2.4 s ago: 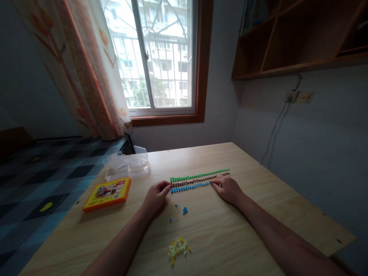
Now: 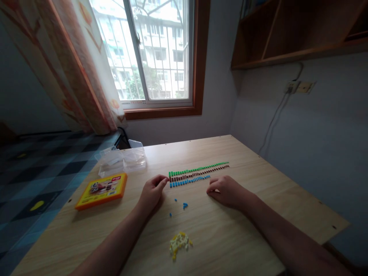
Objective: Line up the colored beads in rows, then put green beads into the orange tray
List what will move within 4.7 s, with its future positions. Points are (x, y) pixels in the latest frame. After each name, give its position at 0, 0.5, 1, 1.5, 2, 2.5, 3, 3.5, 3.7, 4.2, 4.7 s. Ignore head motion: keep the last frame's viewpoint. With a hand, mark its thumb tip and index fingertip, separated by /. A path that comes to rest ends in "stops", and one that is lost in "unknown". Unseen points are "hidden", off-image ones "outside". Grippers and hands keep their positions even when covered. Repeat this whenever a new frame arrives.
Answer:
small blue bead: (208, 192) (212, 190) (212, 188) (212, 187) (212, 176) stops
small blue bead: (186, 204) (186, 204) (186, 204) (186, 204) (186, 204) (186, 204) (186, 204) (186, 204) (186, 204) (187, 202) (208, 190)
small blue bead: (187, 205) (187, 205) (187, 205) (187, 205) (187, 205) (187, 205) (187, 205) (187, 205) (187, 205) (188, 204) (204, 194)
right hand: (211, 193)/(208, 197) (217, 184)/(213, 185) (217, 188)/(211, 192) (215, 188)/(213, 189) (215, 177)/(211, 176) (217, 177)/(211, 178) (215, 176)/(210, 177) (215, 176)/(210, 176) (204, 191)/(195, 190) (197, 204)/(186, 204) (209, 192)/(208, 194)

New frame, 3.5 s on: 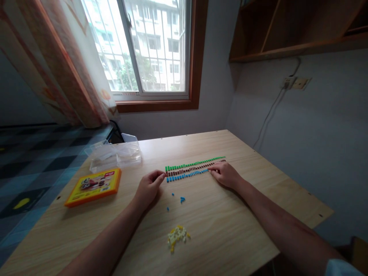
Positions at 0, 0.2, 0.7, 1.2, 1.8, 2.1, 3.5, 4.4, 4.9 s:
small blue bead: (182, 198) (182, 198) (184, 196) (205, 185) (206, 184) (212, 173) (209, 169) stops
small blue bead: (184, 199) (184, 199) (185, 198) (201, 188) stops
right hand: (212, 171)/(206, 171) (201, 185)/(192, 184) (194, 198)/(183, 198) (206, 186)/(205, 188) (210, 186)/(205, 187) (213, 174)/(213, 178) (211, 169)/(209, 170) stops

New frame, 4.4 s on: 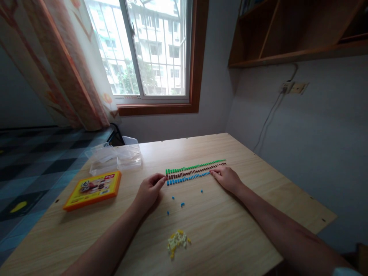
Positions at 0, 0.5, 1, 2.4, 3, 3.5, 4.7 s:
small blue bead: (202, 191) (202, 191) (202, 191) (202, 192) (204, 191) (213, 173) (211, 172)
right hand: (211, 171)/(209, 173) (211, 172)/(208, 172) (211, 172)/(209, 173) (205, 192)/(203, 194) (206, 192)/(204, 195) (216, 174)/(213, 175) (213, 173)/(209, 173)

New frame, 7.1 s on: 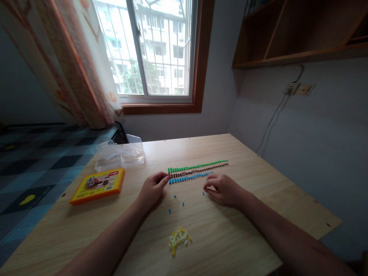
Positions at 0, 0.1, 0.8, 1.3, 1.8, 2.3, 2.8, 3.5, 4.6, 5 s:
small blue bead: (204, 194) (204, 194) (203, 193) (218, 175) (215, 173) (214, 172) (214, 172) (214, 173) (214, 173) hidden
small blue bead: (183, 204) (183, 204) (183, 204) (183, 204) (183, 204) (183, 204) (183, 204) (183, 206) (220, 177) (216, 173)
right hand: (208, 190)/(205, 193) (209, 192)/(206, 195) (207, 194)/(204, 197) (220, 176)/(217, 177) (217, 172)/(215, 173) (216, 172)/(213, 173) (216, 172)/(213, 173) (190, 216)/(182, 210) (223, 177)/(220, 178) (219, 173)/(215, 174)

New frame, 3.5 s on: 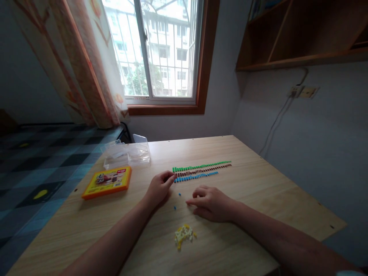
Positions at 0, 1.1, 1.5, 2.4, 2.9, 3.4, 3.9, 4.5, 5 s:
small blue bead: (187, 203) (224, 177) (220, 172) (219, 171) (218, 173) (218, 173) (218, 173) hidden hidden
small blue bead: (179, 195) (179, 195) (179, 195) (179, 195) (179, 195) (180, 195) (214, 192) (221, 171) (220, 171)
left hand: (176, 176)/(177, 180) (176, 176)/(176, 179) (176, 176)/(176, 179) (176, 176)/(176, 180) (173, 173)/(174, 176) (168, 169)/(169, 171) (169, 171)/(171, 172) stops
right hand: (194, 213)/(186, 207) (227, 177)/(223, 178) (222, 173)/(219, 174) (221, 171)/(217, 171) (196, 200)/(189, 200) (185, 197)/(180, 197) (216, 193)/(213, 194) (222, 170)/(220, 170) (222, 171)/(219, 171)

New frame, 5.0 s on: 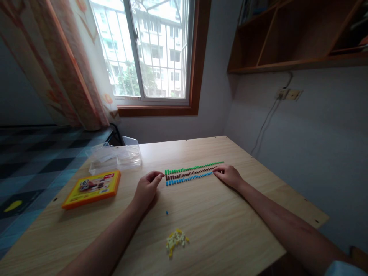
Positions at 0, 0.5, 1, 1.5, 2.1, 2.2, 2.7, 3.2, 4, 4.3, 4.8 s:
small blue bead: (167, 213) (167, 213) (167, 213) (167, 213) (166, 214) (167, 213) (215, 191) (215, 172) stops
right hand: (215, 172)/(213, 173) (214, 172)/(213, 172) (215, 172)/(213, 172) (209, 180)/(206, 181) (169, 215)/(168, 216) (170, 215)/(169, 215) (216, 192)/(213, 193) (216, 171)/(212, 171) stops

